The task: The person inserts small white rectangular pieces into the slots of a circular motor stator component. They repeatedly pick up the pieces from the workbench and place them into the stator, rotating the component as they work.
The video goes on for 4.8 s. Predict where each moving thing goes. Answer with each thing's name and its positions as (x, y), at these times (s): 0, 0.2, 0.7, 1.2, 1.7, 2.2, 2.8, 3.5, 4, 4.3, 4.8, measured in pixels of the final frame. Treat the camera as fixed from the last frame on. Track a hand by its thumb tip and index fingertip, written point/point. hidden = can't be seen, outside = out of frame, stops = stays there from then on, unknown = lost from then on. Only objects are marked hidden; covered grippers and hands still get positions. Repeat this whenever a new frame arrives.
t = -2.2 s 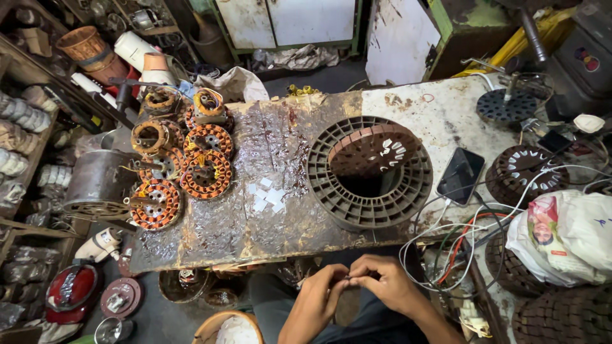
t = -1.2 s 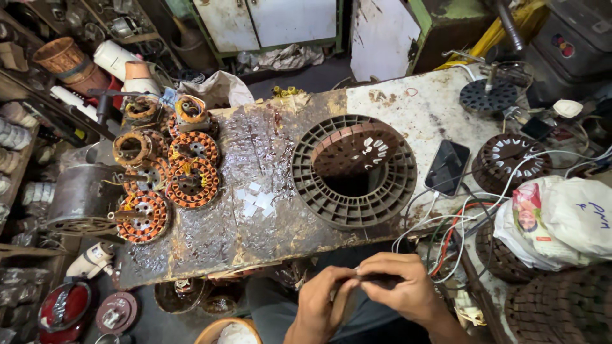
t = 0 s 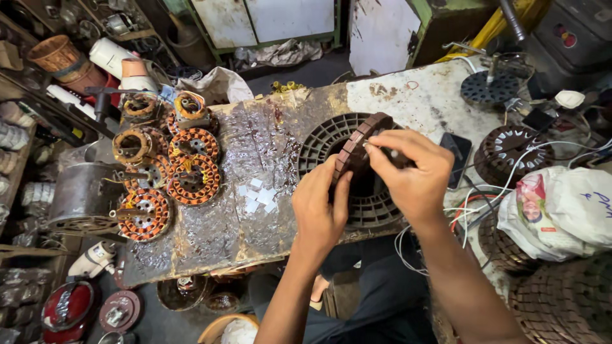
short dark metal rod: (395, 155) (396, 151) (401, 142) (404, 134) (402, 126) (487, 149) (419, 214) (406, 209) (397, 206) (391, 204) (379, 162)
small white insulation piece: hidden hidden hidden hidden hidden hidden (274, 170) (376, 205) (375, 202) (374, 201) (359, 157)
left hand: (347, 176)/(336, 158) (345, 176)/(334, 157) (337, 171)/(329, 151) (351, 159)/(345, 137) (313, 154)/(304, 129) (295, 166)/(295, 157) (268, 174)/(266, 165) (366, 226)/(372, 208) (367, 217)/(367, 210) (377, 209)/(368, 201) (334, 173)/(321, 148)
right hand: (372, 147)/(378, 136) (369, 145)/(377, 138) (363, 151)/(370, 120) (372, 153)/(360, 118) (371, 147)/(355, 117) (497, 148)/(491, 144) (406, 221)/(403, 206) (384, 211)/(385, 203) (384, 217)/(383, 209) (381, 210)/(382, 196) (363, 159)/(366, 148)

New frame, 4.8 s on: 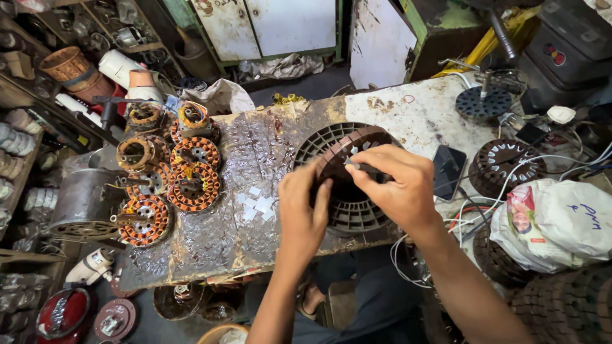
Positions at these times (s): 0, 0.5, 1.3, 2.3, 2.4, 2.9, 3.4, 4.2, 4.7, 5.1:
short dark metal rod: (370, 169) (359, 165) (371, 160) (359, 134) (358, 131) (390, 120) (408, 127) (407, 196) (405, 245) (415, 242)
small white insulation piece: hidden hidden hidden hidden hidden hidden hidden hidden (394, 243) (393, 225)
left hand: (327, 180)/(315, 155) (326, 181)/(321, 162) (327, 184)/(322, 165) (337, 168)/(327, 153) (337, 168)/(326, 153) (334, 166)/(322, 154) (243, 172)/(243, 170) (254, 184)/(251, 178) (383, 246)/(383, 237) (384, 240)/(385, 230)
right hand: (354, 166)/(358, 156) (346, 158)/(348, 151) (346, 161)/(342, 137) (350, 162)/(328, 133) (350, 160)/(332, 135) (363, 144)/(356, 131) (377, 157)/(369, 120) (450, 228)/(444, 230) (402, 252)/(405, 229) (401, 231)/(404, 226)

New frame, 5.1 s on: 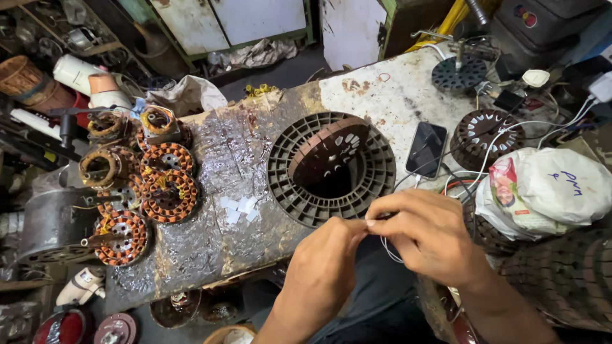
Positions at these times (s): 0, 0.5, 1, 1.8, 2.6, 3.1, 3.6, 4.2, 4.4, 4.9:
short dark metal rod: (393, 237) (405, 231) (415, 226) (349, 162) (363, 150) (363, 152) (369, 151) (396, 151) (372, 158) (344, 158)
small white insulation piece: (369, 223) (372, 232) (374, 240) (325, 149) (329, 152) (324, 148) stops
left hand: (361, 239)/(360, 230) (367, 231)/(366, 225) (372, 245)/(371, 234) (308, 169)/(300, 150) (307, 168)/(303, 147) (321, 154)/(306, 136) (324, 153)/(310, 147) (320, 156)/(316, 138) (319, 157)/(315, 140) (316, 159)/(310, 151)
right hand: (378, 228)/(379, 224) (378, 233)/(375, 225) (385, 245)/(385, 232) (330, 150)/(336, 143) (334, 157)/(336, 117) (335, 154)/(331, 120) (339, 151)/(338, 124) (377, 164)/(364, 147) (365, 169)/(341, 139) (346, 171)/(345, 149)

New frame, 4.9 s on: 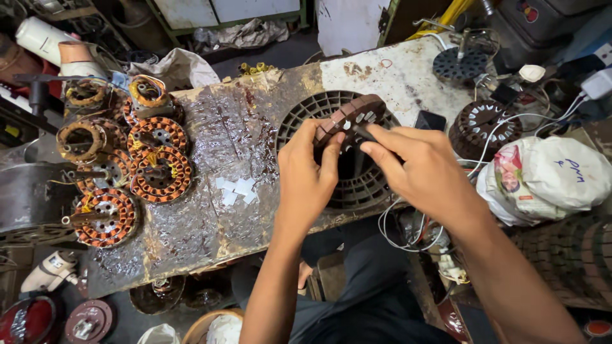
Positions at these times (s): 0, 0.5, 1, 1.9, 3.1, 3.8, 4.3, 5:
brown slotted stator core: (351, 122) (349, 121) (350, 121) (348, 125) (352, 130) (349, 125) (365, 140) (359, 167)
short dark metal rod: (367, 135) (352, 132) (374, 152) (393, 103) (383, 101) (410, 101) (436, 101) hidden
left hand: (337, 135)/(330, 127) (338, 137)/(329, 126) (337, 139)/(329, 130) (335, 130)/(332, 116) (341, 132)/(337, 116) (328, 133)/(315, 122) (224, 144)/(223, 138) (253, 187)/(246, 178)
right hand: (369, 149)/(368, 126) (369, 159)/(371, 147) (356, 131)/(355, 154) (373, 129)/(362, 94) (359, 130)/(355, 110) (384, 114)/(375, 104) (437, 121)/(433, 88) (360, 200)/(357, 151)

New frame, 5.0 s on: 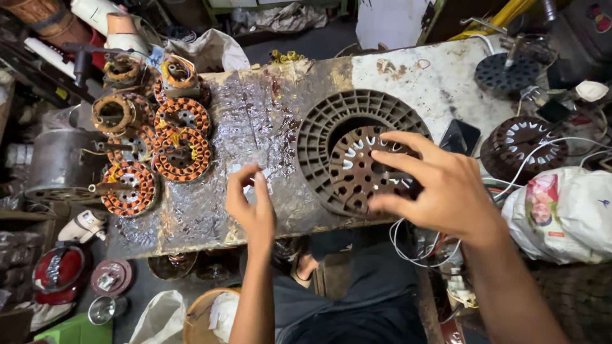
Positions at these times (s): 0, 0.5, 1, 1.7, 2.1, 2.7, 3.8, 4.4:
brown slotted stator core: (375, 169) (369, 166) (364, 128) (362, 125) (361, 128) (362, 125) (369, 129) (368, 131)
short dark metal rod: hidden hidden (410, 115) (397, 105) (407, 106) (417, 112) (419, 110) (440, 121)
left hand: (265, 175)/(260, 164) (354, 207)/(347, 168) (327, 133)/(325, 121) (334, 145)/(325, 113) (332, 143)/(325, 120) (334, 145)/(326, 112) (340, 141)/(330, 112) (228, 146)/(226, 141)
right hand: (369, 204)/(374, 152) (389, 214)/(376, 172) (367, 118)/(379, 104) (370, 127)/(373, 97) (378, 123)/(379, 97) (384, 130)/(384, 102) (386, 136)/(387, 106) (398, 142)/(399, 84)

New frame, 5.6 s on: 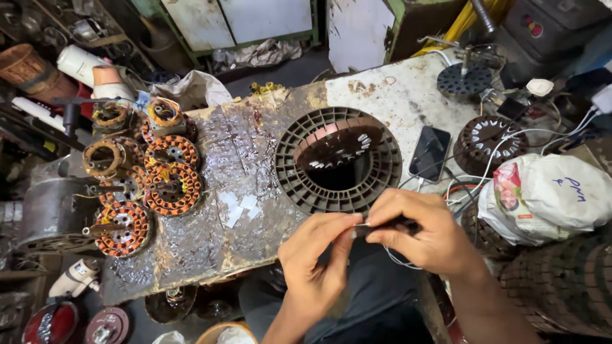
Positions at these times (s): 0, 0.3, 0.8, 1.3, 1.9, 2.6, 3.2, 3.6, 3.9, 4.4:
brown slotted stator core: (338, 144) (338, 144) (338, 144) (338, 144) (338, 144) (343, 131) (338, 143) (338, 142) (337, 146) (336, 149)
short dark metal rod: (387, 228) (407, 216) hidden hidden (414, 173) (382, 123) (381, 129) (391, 136) (381, 137) (384, 125)
small white insulation piece: (361, 226) (369, 217) hidden hidden (373, 171) hidden hidden (356, 141) hidden hidden
left hand: (353, 227)/(356, 212) (358, 230)/(361, 210) (363, 231)/(362, 226) (377, 228)/(376, 217) (345, 165)/(340, 149) (338, 137)/(331, 123) (341, 142)/(335, 121) (341, 143)/(332, 131) (341, 145)/(332, 134) (322, 148)/(314, 125)
right hand: (371, 235)/(374, 217) (372, 218)/(375, 212) (375, 225)/(379, 216) (392, 227)/(394, 218) (382, 180)/(382, 172) (351, 134)/(356, 129) (352, 140)/(353, 113) (359, 138)/(354, 117) (350, 149)/(345, 132) (355, 149)/(343, 123)

